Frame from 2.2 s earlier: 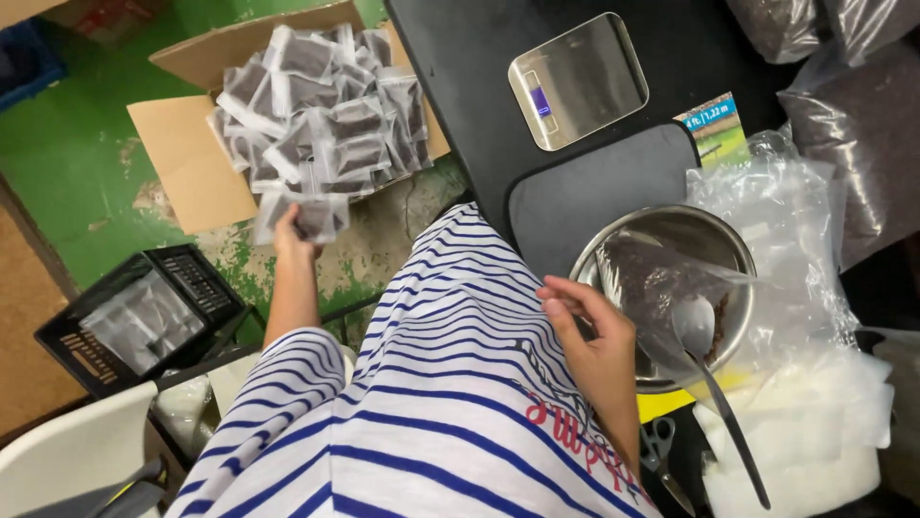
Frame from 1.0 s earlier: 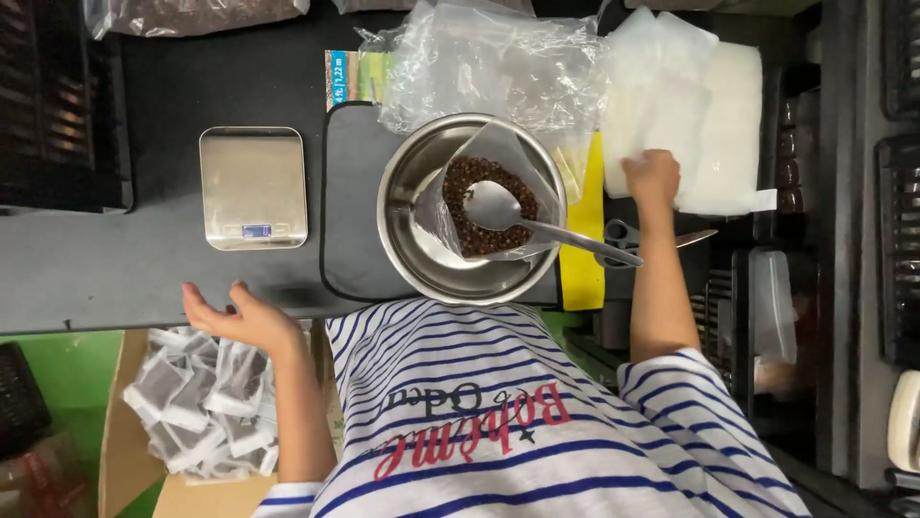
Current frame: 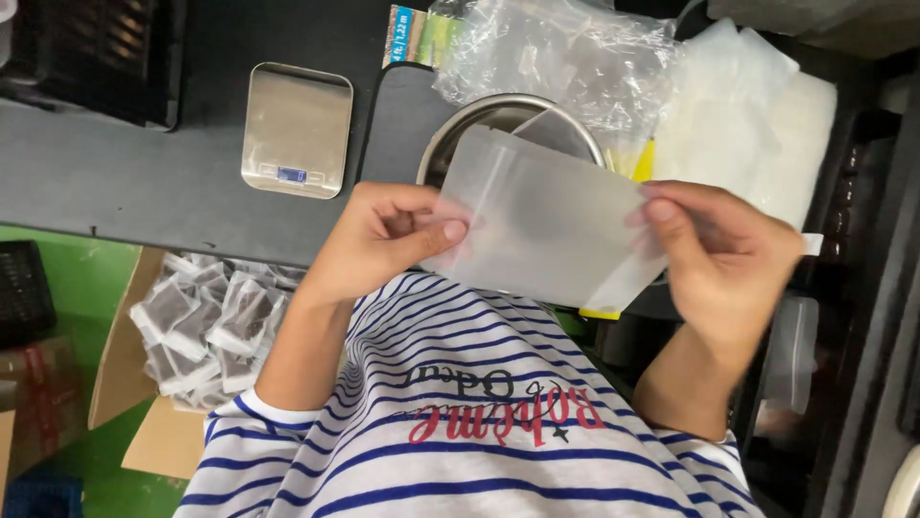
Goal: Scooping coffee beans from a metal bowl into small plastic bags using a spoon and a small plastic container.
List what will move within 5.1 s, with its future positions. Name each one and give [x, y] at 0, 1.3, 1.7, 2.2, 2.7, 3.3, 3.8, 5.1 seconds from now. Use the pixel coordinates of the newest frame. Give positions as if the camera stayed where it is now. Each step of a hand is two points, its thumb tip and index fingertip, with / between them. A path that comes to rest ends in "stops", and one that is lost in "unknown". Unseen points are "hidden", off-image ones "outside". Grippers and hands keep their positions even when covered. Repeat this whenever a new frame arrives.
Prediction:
frosted zip pouch: [546, 223] [361, 238] [342, 216] [342, 251] [371, 227] [370, 226] [354, 228] [410, 237]
long metal spoon: [592, 230] [592, 230] [592, 230] [592, 230] [592, 230] [592, 230] [592, 230] [613, 164]
left hand: [461, 233]/[472, 227] [421, 258]/[403, 291] [380, 255]/[363, 291] [431, 295]/[421, 308] [301, 215]/[265, 203] [272, 204]/[258, 191] [274, 194]/[263, 201] [374, 200]/[434, 184]
right hand: [651, 203]/[651, 191] [435, 253]/[456, 283] [413, 254]/[427, 269] [408, 275]/[412, 255] [416, 277]/[432, 236] [413, 286]/[428, 224] [388, 297]/[414, 242] [634, 180]/[632, 163]

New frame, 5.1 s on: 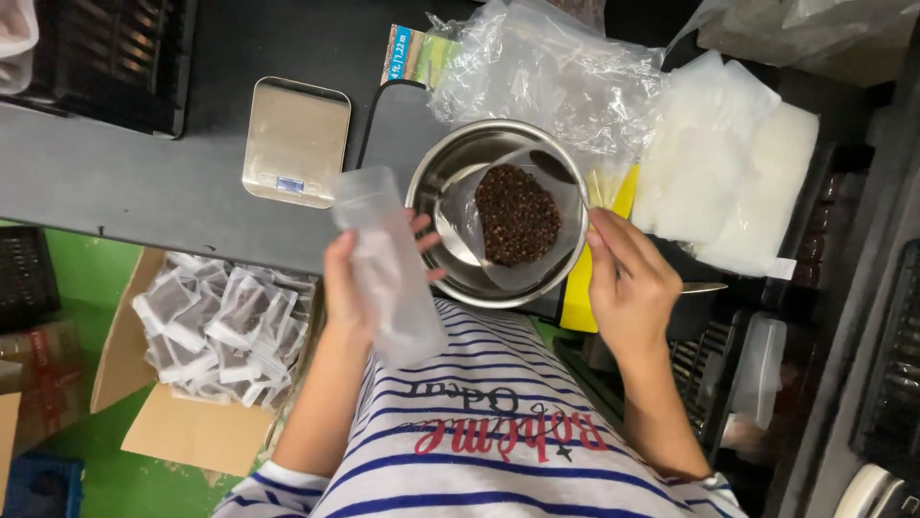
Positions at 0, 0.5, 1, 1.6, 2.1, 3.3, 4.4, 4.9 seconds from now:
frosted zip pouch: [388, 266] [446, 242] [387, 231] [474, 211] [457, 250] [473, 219] [444, 231] [437, 219]
long metal spoon: [582, 201] [574, 244] [590, 228] [584, 264] [556, 237] [587, 262] [586, 241] [635, 248]
left hand: [354, 235]/[414, 215] [416, 199]/[467, 206] [400, 230]/[393, 185] [500, 257]/[482, 155] [463, 255]/[444, 198] [497, 265]/[474, 164] [470, 283]/[432, 185] [477, 256]/[461, 166]
right hand: [588, 230]/[586, 215] [591, 235]/[572, 247] [656, 232]/[637, 230] [657, 315]/[637, 298] [558, 235]/[547, 227] [642, 295]/[625, 281] [643, 244]/[625, 242] [707, 260]/[686, 267]

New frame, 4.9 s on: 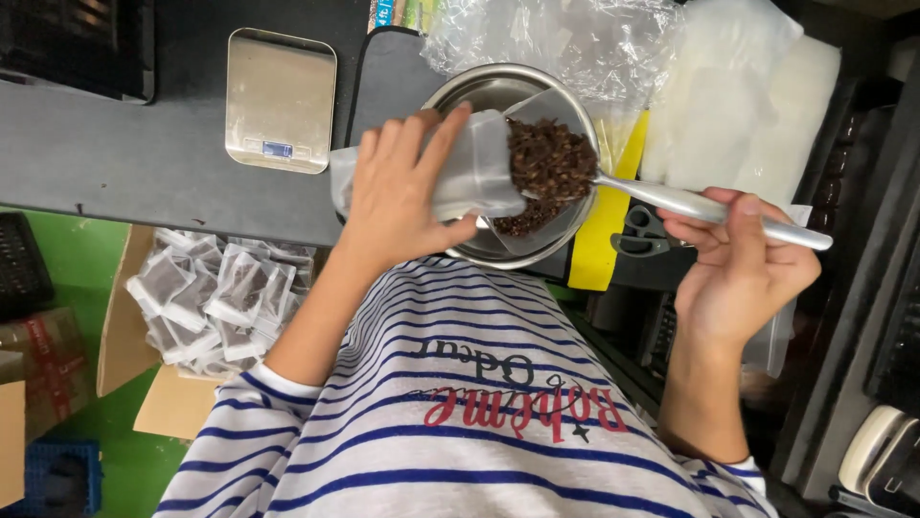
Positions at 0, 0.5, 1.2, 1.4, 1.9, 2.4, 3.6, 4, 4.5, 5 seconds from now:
frosted zip pouch: [438, 170] [457, 186] [438, 176] [450, 180] [471, 171] [248, 96] [236, 77] [264, 76] [410, 190] [403, 232]
long metal spoon: [654, 194] [582, 178] [618, 194] [641, 200] [692, 239] [634, 232] [655, 244] [639, 234] [566, 200] [566, 200]
left hand: [484, 210]/[462, 108] [476, 230]/[440, 137] [469, 228]/[432, 126] [472, 229]/[449, 126] [489, 216]/[445, 115] [295, 117]/[202, 74] [297, 91]/[159, 56] [308, 82]/[211, 38] [450, 202]/[374, 163] [450, 244]/[369, 217]
right hand: [739, 200]/[714, 210] [586, 184]/[577, 179] [683, 197]/[664, 197] [712, 209]/[692, 210] [736, 342]/[740, 309] [692, 285]/[678, 262] [721, 292]/[707, 267] [701, 278]/[687, 254] [641, 240]/[751, 226] [411, 268]/[416, 175]

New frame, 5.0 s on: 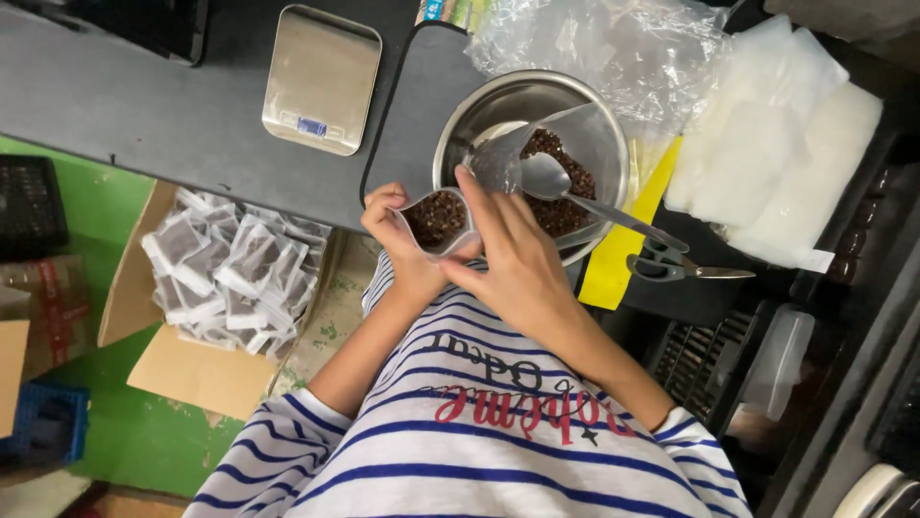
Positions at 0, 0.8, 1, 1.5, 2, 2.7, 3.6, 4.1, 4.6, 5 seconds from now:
frosted zip pouch: [436, 222] [415, 260] [394, 272] [391, 264] [391, 253] [340, 274] [65, 74] [84, 68] stops
frosted zip pouch: hidden hidden hidden hidden hidden hidden [730, 154] [730, 154] [768, 122] [587, 161]
left hand: [477, 240]/[402, 203] [445, 237]/[447, 223] [440, 239]/[440, 237] [445, 252]/[449, 259] [440, 248]/[450, 258] [401, 305]/[398, 239] [146, 94]/[63, 107] [294, 132]/[240, 110] [529, 148]/[521, 72] [502, 183]/[505, 171]
right hand: [440, 257]/[461, 165] [463, 235]/[479, 246] [457, 245]/[467, 251] [450, 246]/[448, 256] [447, 249]/[450, 257] [463, 258]/[459, 254] [757, 172]/[783, 163] [668, 179]/[730, 163] [866, 146]/[852, 123] [722, 161]/[780, 120]

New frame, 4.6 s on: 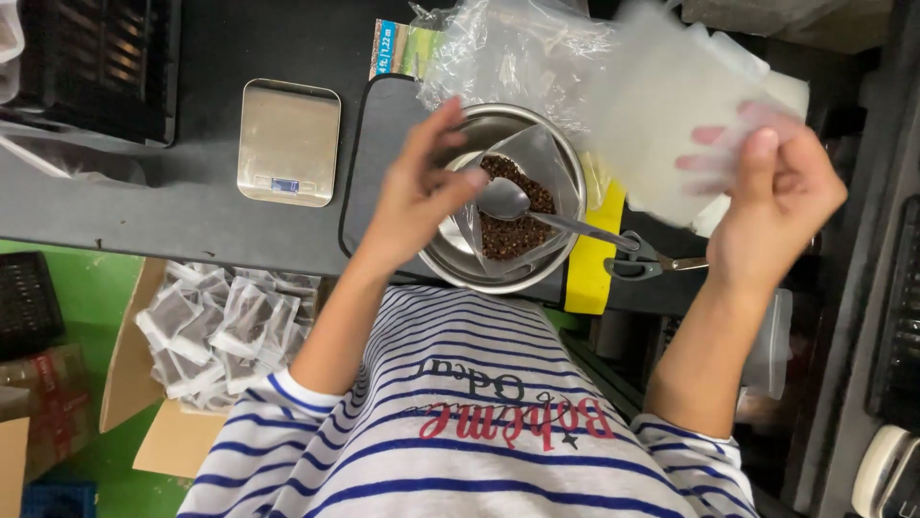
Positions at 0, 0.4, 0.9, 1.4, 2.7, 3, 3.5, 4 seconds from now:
frosted zip pouch: [673, 122] [514, 181] [473, 183] [488, 186] [402, 192] [439, 177] [401, 204] [472, 196]
left hand: [468, 177]/[449, 112] [444, 212]/[445, 200] [500, 247]/[489, 254] [509, 264]/[488, 269] [476, 224]/[456, 257] [441, 219]/[425, 252] [479, 262]/[477, 286] [374, 161]/[351, 134]
right hand: [758, 130]/[743, 112] [633, 162]/[668, 121] [458, 278]/[468, 237] [495, 240]/[482, 262] [497, 221]/[511, 255] [495, 220]/[507, 244] [487, 244]/[480, 232] [500, 253]/[529, 214]

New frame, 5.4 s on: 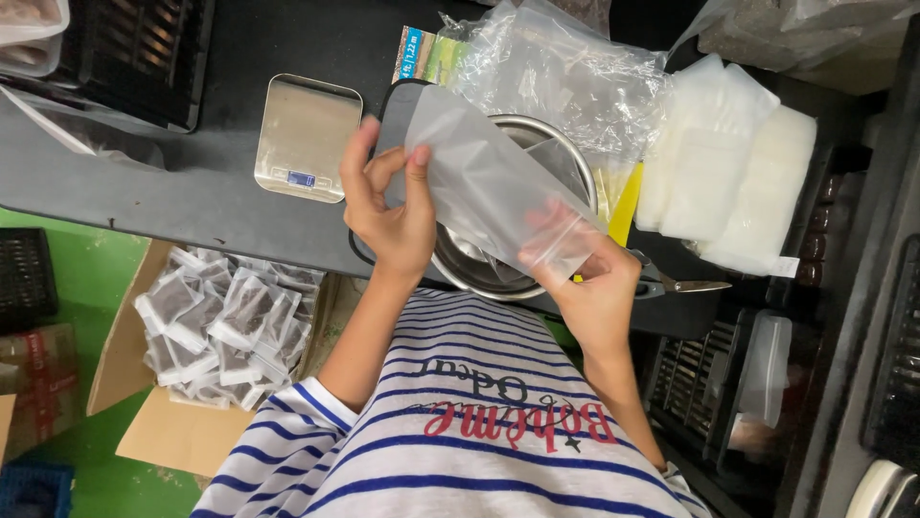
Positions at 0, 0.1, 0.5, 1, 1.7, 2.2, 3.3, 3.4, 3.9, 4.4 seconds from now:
frosted zip pouch: [496, 184] [503, 181] [513, 188] [513, 192] [524, 205] [423, 223] [461, 246] [452, 250] [428, 199] [463, 216]
long metal spoon: [611, 261] [611, 261] [611, 261] [611, 261] [611, 261] [611, 261] [580, 219] [590, 216] [652, 221] [610, 224]
left hand: [421, 147]/[376, 128] [427, 144]/[359, 107] [422, 143]/[384, 97] [426, 144]/[414, 126] [440, 208]/[423, 162] [444, 251]/[433, 165] [423, 192]/[477, 205] [423, 197]/[457, 204] [481, 248]/[473, 149] [491, 245]/[458, 170]
right hand: [511, 248]/[544, 217] [519, 248]/[553, 215] [539, 253]/[561, 212] [522, 259]/[554, 228] [546, 268]/[578, 237] [641, 253]/[679, 238] [633, 222]/[614, 221] [649, 222]/[629, 220] [726, 227]/[704, 230] [626, 258]/[617, 247]

